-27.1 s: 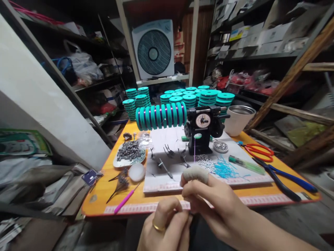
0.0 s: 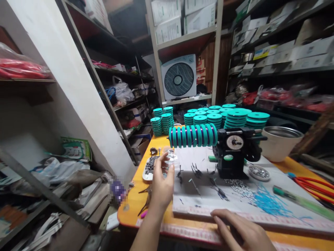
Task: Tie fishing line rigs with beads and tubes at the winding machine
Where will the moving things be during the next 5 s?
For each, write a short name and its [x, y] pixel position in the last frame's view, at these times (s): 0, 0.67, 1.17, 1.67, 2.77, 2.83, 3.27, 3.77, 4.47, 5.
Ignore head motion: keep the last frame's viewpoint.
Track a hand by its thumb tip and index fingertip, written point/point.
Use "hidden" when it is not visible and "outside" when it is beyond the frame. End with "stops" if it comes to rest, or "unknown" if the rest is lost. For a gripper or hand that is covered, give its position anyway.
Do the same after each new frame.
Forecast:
fishing line rig with gray sinker and black tubes: hidden [174, 168] [177, 187] [182, 204] outside outside outside [185, 230] outside [183, 212]
left hand: [171, 163]/[168, 154] [176, 149]/[177, 149] [173, 169]/[175, 172] [180, 192]/[186, 189] outside outside outside outside outside [182, 224]/[188, 206]

